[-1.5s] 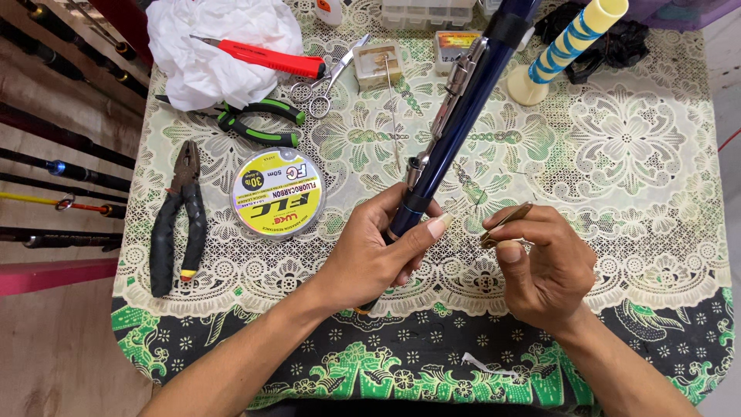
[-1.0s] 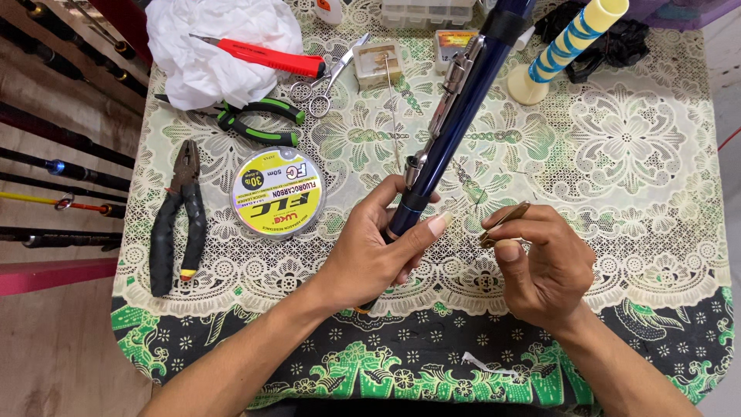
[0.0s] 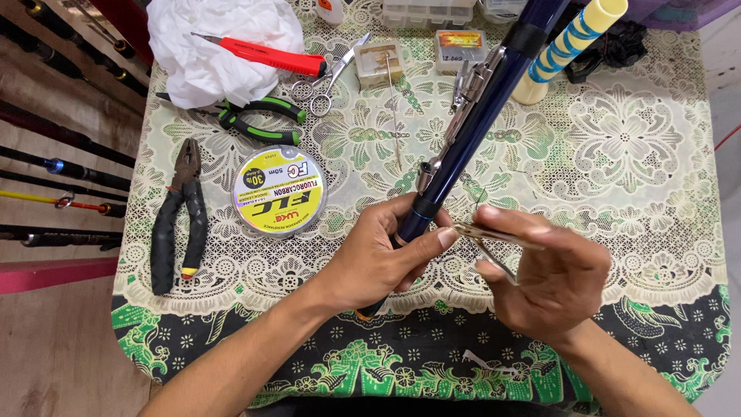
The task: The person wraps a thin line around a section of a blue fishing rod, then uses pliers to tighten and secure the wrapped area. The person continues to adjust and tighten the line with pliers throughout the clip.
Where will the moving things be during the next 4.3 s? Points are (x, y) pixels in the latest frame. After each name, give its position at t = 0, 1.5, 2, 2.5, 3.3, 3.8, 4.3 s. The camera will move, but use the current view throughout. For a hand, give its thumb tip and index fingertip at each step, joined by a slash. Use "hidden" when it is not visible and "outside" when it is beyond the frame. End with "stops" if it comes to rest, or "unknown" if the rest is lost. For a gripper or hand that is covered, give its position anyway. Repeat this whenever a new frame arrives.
blue telescopic fishing rod: (480, 116) (484, 126) (484, 126) (486, 126) (447, 112) (425, 97) (500, 118)
metal nail clipper: (492, 242) (462, 250) (462, 250) (463, 251) (518, 196) (510, 204) (540, 224)
left hand: (452, 234)/(448, 231) (452, 243)/(453, 238) (451, 244)/(451, 238) (452, 244)/(450, 240) (447, 225)/(439, 226) (434, 211)/(432, 198) (441, 242)/(428, 222)
right hand: (486, 268)/(536, 237) (462, 275)/(494, 263) (461, 272)/(492, 262) (457, 270)/(490, 260) (505, 209)/(547, 185) (492, 202)/(507, 189) (513, 193)/(496, 175)

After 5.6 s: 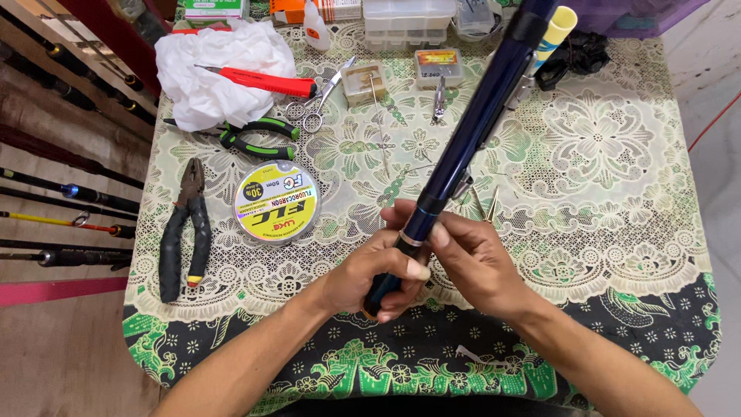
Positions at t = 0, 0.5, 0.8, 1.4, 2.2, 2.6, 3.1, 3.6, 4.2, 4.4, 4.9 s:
blue telescopic fishing rod: (478, 116) (498, 124) (493, 119) (503, 115) (515, 113) (522, 113) (532, 121) (546, 127) (535, 159) (530, 158) (513, 151)
left hand: (423, 273)/(402, 282) (416, 283)/(400, 293) (434, 264)/(408, 279) (433, 237)/(421, 243) (433, 227)/(431, 204) (429, 225)/(430, 195) (428, 225)/(419, 184) (419, 223)/(416, 185) (395, 211)/(401, 189) (391, 217)/(399, 195) (399, 226)/(389, 196)
right hand: (434, 235)/(397, 209) (439, 241)/(403, 246) (442, 224)/(402, 211) (442, 212)/(408, 196) (449, 203)/(418, 185) (452, 201)/(422, 188) (453, 201)/(428, 174) (451, 201)/(430, 172) (553, 153)/(532, 139) (544, 155)/(531, 135) (517, 177)/(506, 211)

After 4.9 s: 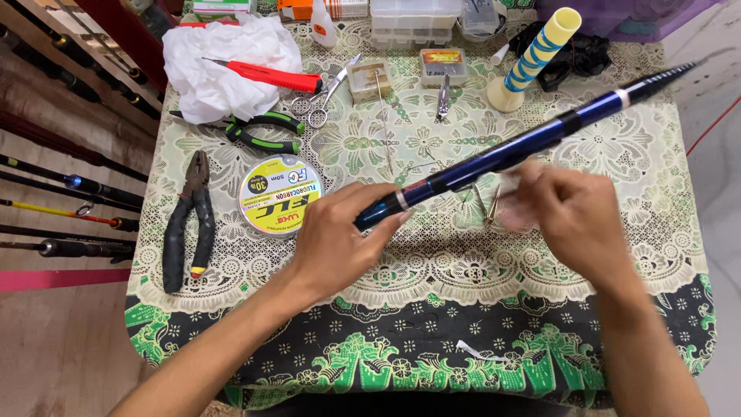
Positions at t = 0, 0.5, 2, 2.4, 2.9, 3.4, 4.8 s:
blue telescopic fishing rod: (519, 146) (472, 194) (467, 195) (466, 194) (468, 193) (452, 198) (459, 201)
long thin metal needle: (384, 125) (384, 125) (346, 187) (344, 187) (345, 185) (460, 203) (466, 214)
left hand: (405, 218)/(396, 188) (379, 234)/(379, 213) (371, 247)/(371, 224) (370, 247)/(370, 224) (370, 247)/(370, 224) (378, 241)/(370, 217) (377, 239)/(371, 216)
right hand: (522, 171)/(510, 206) (406, 119)/(403, 112) (339, 189)/(336, 184) (337, 187)/(334, 184) (341, 188)/(335, 182) (460, 206)/(467, 205) (468, 219)/(471, 215)

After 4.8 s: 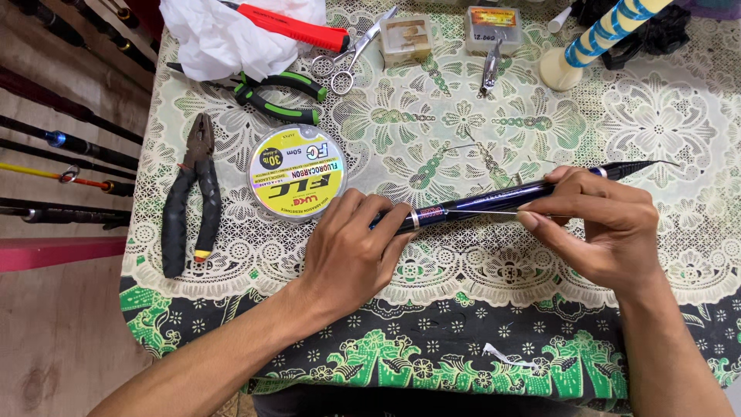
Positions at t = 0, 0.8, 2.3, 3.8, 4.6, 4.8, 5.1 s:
blue telescopic fishing rod: (513, 197) (511, 196) (516, 193) (506, 197) (505, 197) (496, 199) (458, 212)
long thin metal needle: (518, 212) (523, 205) (377, 169) (513, 211) (515, 211) (515, 186) (417, 173)
left hand: (410, 232)/(406, 206) (409, 233)/(407, 209) (403, 232)/(393, 227) (411, 236)/(403, 213) (411, 236)/(403, 213) (411, 234)/(400, 216) (407, 236)/(394, 220)
right hand: (521, 218)/(526, 214) (528, 208)/(536, 210) (369, 171)/(370, 166) (516, 215)/(519, 210) (518, 215)/(523, 211) (519, 194)/(527, 199) (416, 174)/(416, 170)

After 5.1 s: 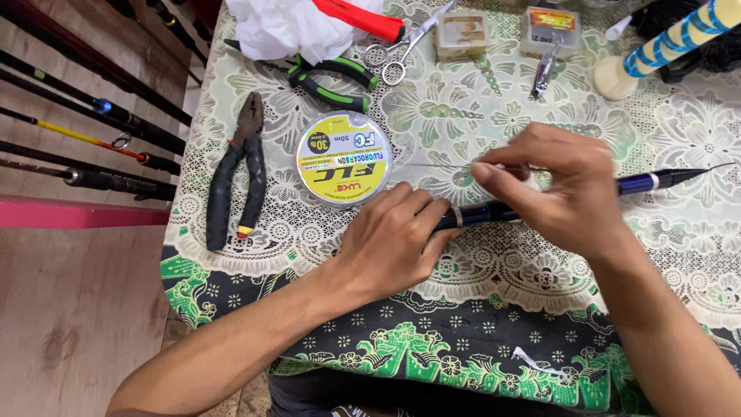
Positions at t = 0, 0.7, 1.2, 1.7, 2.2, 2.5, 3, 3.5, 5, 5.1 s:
blue telescopic fishing rod: (509, 211) (571, 194) (573, 193) (537, 200) (557, 195) (557, 195) (557, 195) (559, 194) (521, 221) (509, 224)
long thin metal needle: (477, 167) (427, 164) (428, 162) (531, 172) (566, 216) (564, 214) (568, 211) (566, 213) (464, 166) (446, 165)
left hand: (453, 230)/(440, 213) (449, 227)/(432, 221) (452, 227)/(432, 221) (455, 229)/(441, 213) (460, 227)/(445, 209) (461, 228)/(448, 208) (460, 227)/(447, 207) (461, 227)/(446, 211) (458, 246)/(452, 237) (453, 245)/(450, 239)
right hand: (476, 168)/(475, 164) (423, 165)/(426, 163) (423, 163)/(425, 161) (529, 174)/(539, 175) (571, 217)/(575, 216) (567, 218)/(574, 217) (571, 214)/(578, 213) (568, 215)/(576, 216) (465, 168)/(467, 165) (444, 170)/(445, 164)

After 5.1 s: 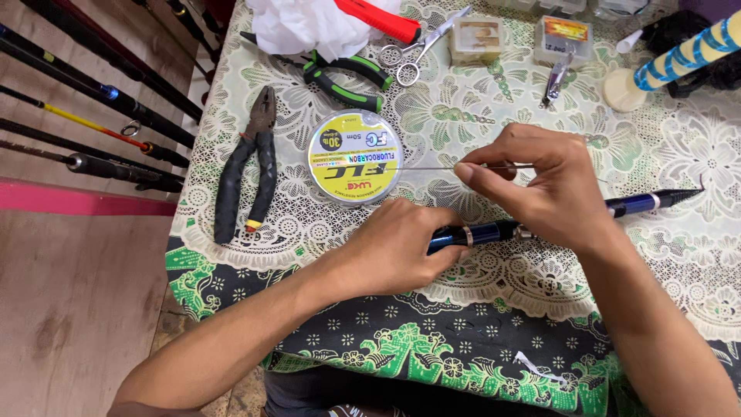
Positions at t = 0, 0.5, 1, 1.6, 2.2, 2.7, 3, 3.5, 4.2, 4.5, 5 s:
blue telescopic fishing rod: (521, 229) (504, 230) (504, 229) (503, 229) (555, 219) (570, 218) (569, 219) (570, 219) (574, 218) (565, 218) (518, 232)
long thin metal needle: (462, 168) (443, 168) (441, 168) (442, 167) (572, 211) (582, 234) (579, 235) (582, 233) (594, 229) (585, 211) (465, 166)
right hand: (460, 173)/(460, 167) (441, 169)/(443, 167) (439, 171)/(441, 163) (441, 171)/(441, 163) (570, 219)/(577, 215) (583, 239)/(589, 238) (583, 237)/(585, 237) (583, 238)/(589, 236) (593, 231)/(601, 234) (583, 214)/(593, 218) (464, 167)/(465, 165)

